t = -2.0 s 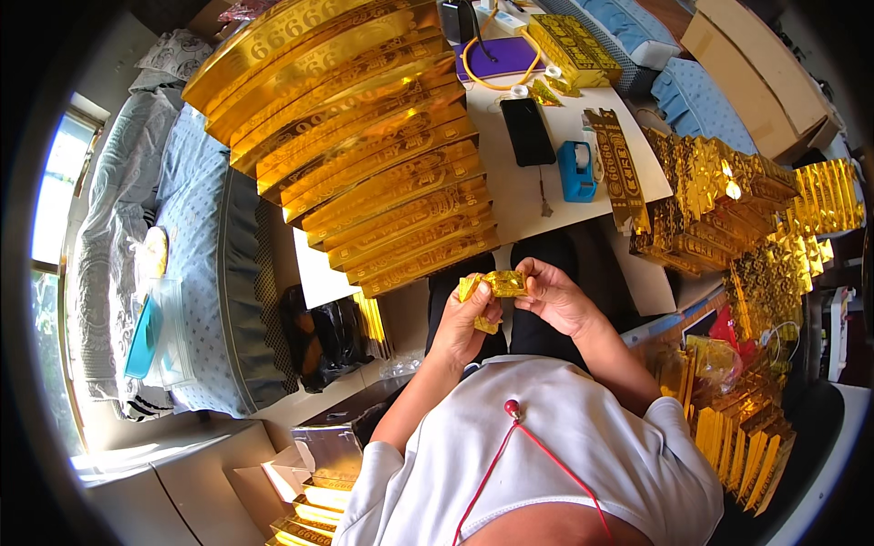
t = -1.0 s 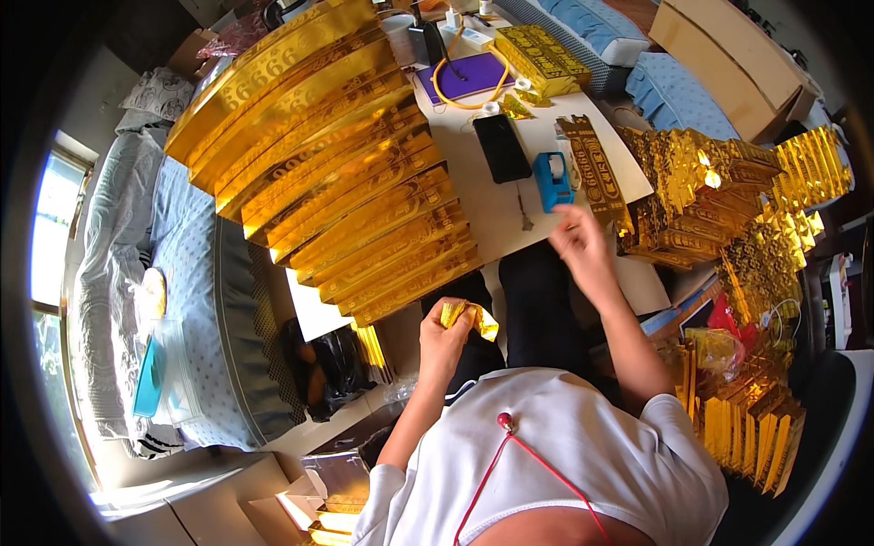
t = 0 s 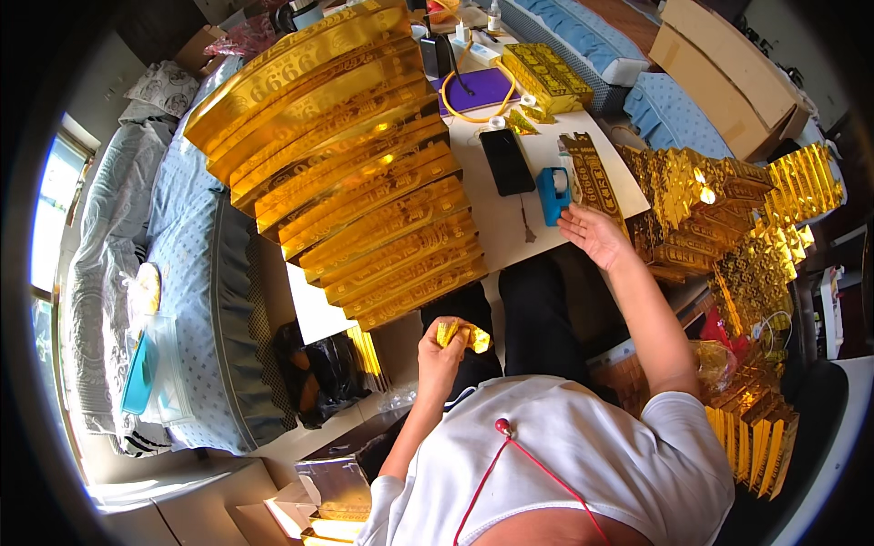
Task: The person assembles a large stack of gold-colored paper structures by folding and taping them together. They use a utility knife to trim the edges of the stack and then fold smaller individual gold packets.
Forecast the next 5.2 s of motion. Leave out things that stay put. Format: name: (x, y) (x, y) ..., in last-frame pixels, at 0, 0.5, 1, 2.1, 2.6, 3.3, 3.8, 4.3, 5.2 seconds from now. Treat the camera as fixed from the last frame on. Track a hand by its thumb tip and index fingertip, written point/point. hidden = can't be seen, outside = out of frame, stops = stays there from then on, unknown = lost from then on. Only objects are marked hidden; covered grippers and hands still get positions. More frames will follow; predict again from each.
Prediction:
small folded gold paper ingot: (477, 339) (473, 333) (479, 339) (488, 346) (474, 334) (467, 291) (459, 278) (457, 278) (465, 274)
bunch of flat folded gold packets: (447, 333) (439, 330) (448, 326) (466, 341) (449, 336) (438, 306) (435, 295) (429, 298) (449, 317)
left hand: (465, 328)/(467, 326) (459, 322)/(460, 323) (466, 322)/(461, 318) (479, 340)/(474, 329) (461, 332)/(454, 325) (449, 295)/(444, 294) (448, 283)/(442, 286) (442, 284)/(439, 287) (455, 318)/(451, 302)
right hand: (573, 204)/(569, 208) (564, 218)/(564, 226) (527, 279)/(532, 279) (500, 331)/(496, 322) (492, 308)/(486, 270) (472, 276)/(480, 270) (465, 261)/(471, 254) (469, 265)/(467, 257) (476, 324)/(483, 316)

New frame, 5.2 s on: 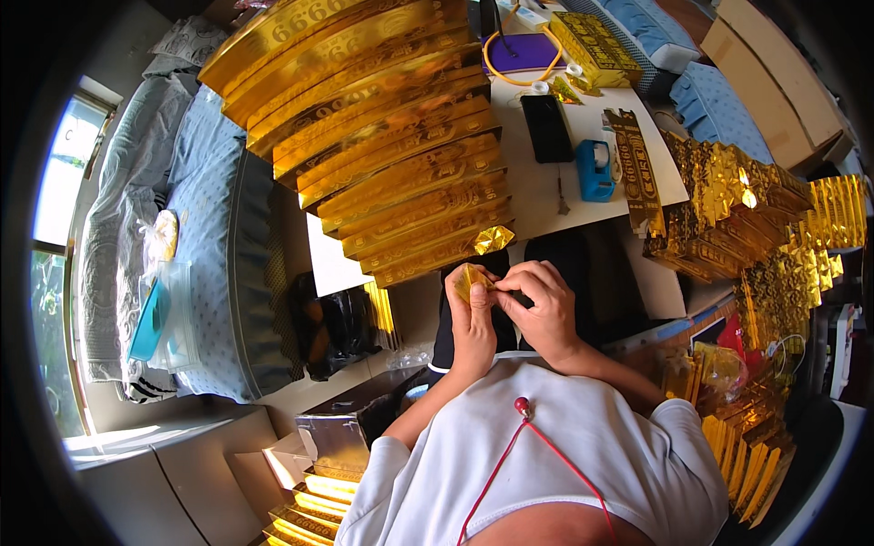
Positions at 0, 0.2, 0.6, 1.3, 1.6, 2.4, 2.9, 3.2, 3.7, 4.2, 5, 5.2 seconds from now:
small folded gold paper ingot: hidden (490, 283) (519, 281) (522, 296) (514, 281) (514, 294) (507, 293) (505, 293) (506, 295) (501, 289) (506, 311) (505, 313)
bunch of flat folded gold packets: (470, 283) (469, 285) (471, 299) (485, 313) (482, 304) (478, 293) (466, 287) (465, 288) (466, 289) (461, 287) (473, 293) (476, 296)
left hand: (476, 285)/(474, 267) (474, 277)/(478, 266) (475, 274)/(473, 272) (489, 285)/(496, 283) (491, 281)/(488, 282) (500, 284)/(495, 287) (489, 280)/(485, 284) (488, 280)/(484, 285) (490, 281)/(486, 286) (484, 276)/(481, 282) (489, 292)/(480, 290) (492, 295)/(478, 290)
right hand: (498, 293)/(506, 286) (497, 289)/(501, 288) (531, 272)/(523, 272) (529, 280)/(516, 279) (543, 277)/(524, 266) (530, 313)/(526, 305) (606, 178)/(604, 181) (615, 171)/(605, 180) (613, 183)/(605, 187) (605, 193)/(603, 198) (523, 294)/(527, 288) (515, 297)/(520, 290)

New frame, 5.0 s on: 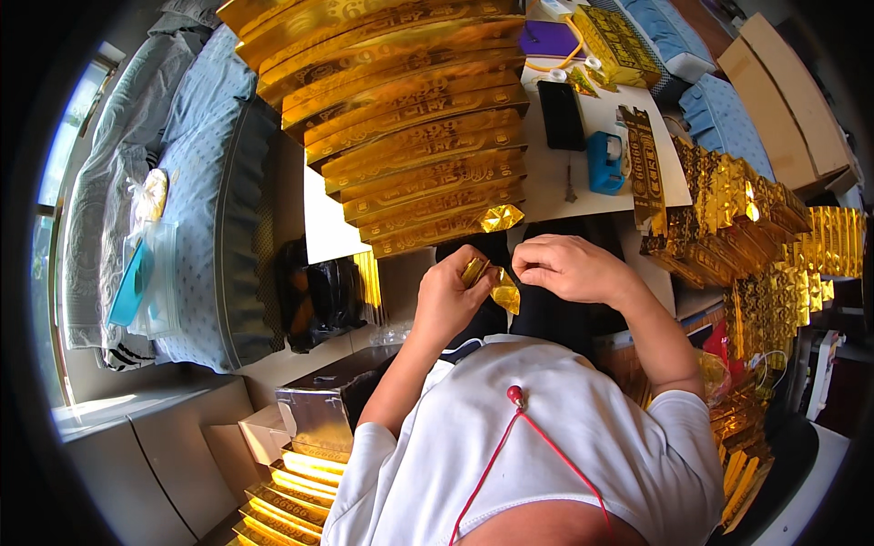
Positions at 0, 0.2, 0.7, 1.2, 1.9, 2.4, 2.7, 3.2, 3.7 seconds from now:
small folded gold paper ingot: (507, 293) (507, 295) (510, 292) (502, 272) (502, 225) (494, 202) stops
bunch of flat folded gold packets: (474, 272) (476, 275) (481, 278) (484, 275) (458, 240) (460, 219) (460, 217) (458, 216) (451, 237)
left hand: (490, 272)/(480, 269) (494, 275)/(479, 270) (494, 281)/(483, 273) (494, 274)/(483, 264) (477, 228)/(464, 225) (477, 204)/(464, 203) (478, 204)/(463, 201) (477, 203)/(462, 202) (462, 231)/(462, 215)
right hand: (527, 277)/(532, 272) (519, 279)/(524, 273) (521, 280)/(522, 278) (519, 271)/(503, 234) (507, 212)/(516, 208) (501, 178)/(511, 170) (501, 178)/(511, 173) (499, 182)/(503, 170) (494, 243)/(503, 221)

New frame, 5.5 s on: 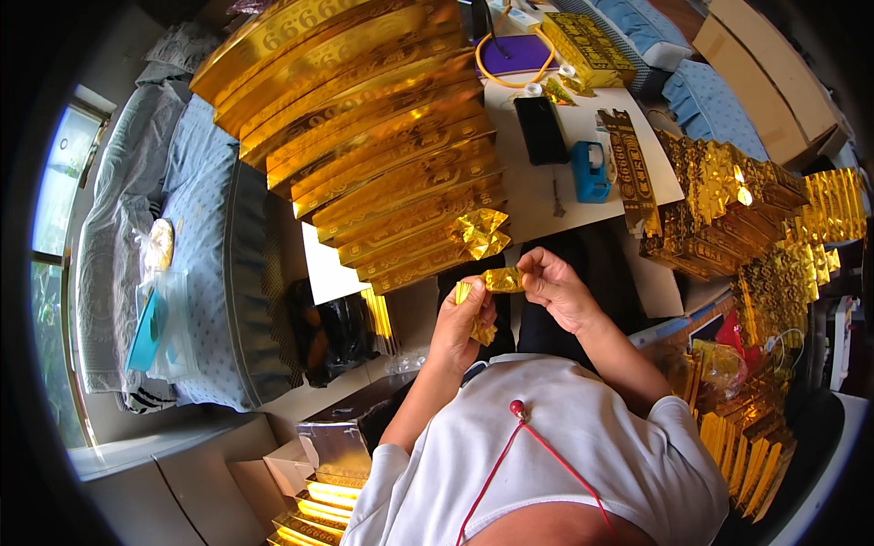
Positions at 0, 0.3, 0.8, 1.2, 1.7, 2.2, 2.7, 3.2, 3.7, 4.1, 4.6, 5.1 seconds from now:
small folded gold paper ingot: (503, 280) (502, 301) (497, 310) (493, 306) (493, 303) (495, 305) (495, 314) (496, 301) (485, 267) (479, 242) (469, 214) (471, 222)
bunch of flat folded gold packets: (472, 310) (470, 298) (466, 297) (455, 295) (456, 293) (458, 290) (467, 294) (471, 299) (447, 283) (435, 267) (425, 239) (427, 247)
left hand: (475, 280)/(483, 284) (490, 291)/(493, 295) (487, 290)/(490, 288) (477, 285)/(478, 287) (479, 283)/(479, 286) (479, 280)/(477, 281) (484, 289)/(477, 283) (483, 290)/(479, 281) (460, 262)/(454, 253) (450, 245)/(441, 241) (444, 214)/(439, 215) (442, 222)/(435, 220)
right hand: (522, 280)/(519, 268) (521, 322)/(516, 307) (602, 176)/(598, 179) (617, 171)/(610, 177) (600, 194)/(599, 200) (598, 208)/(600, 211) (507, 299)/(513, 292) (512, 286)/(511, 284) (503, 246)/(480, 194) (488, 229)/(497, 226) (470, 192)/(482, 187) (487, 208)/(492, 190)

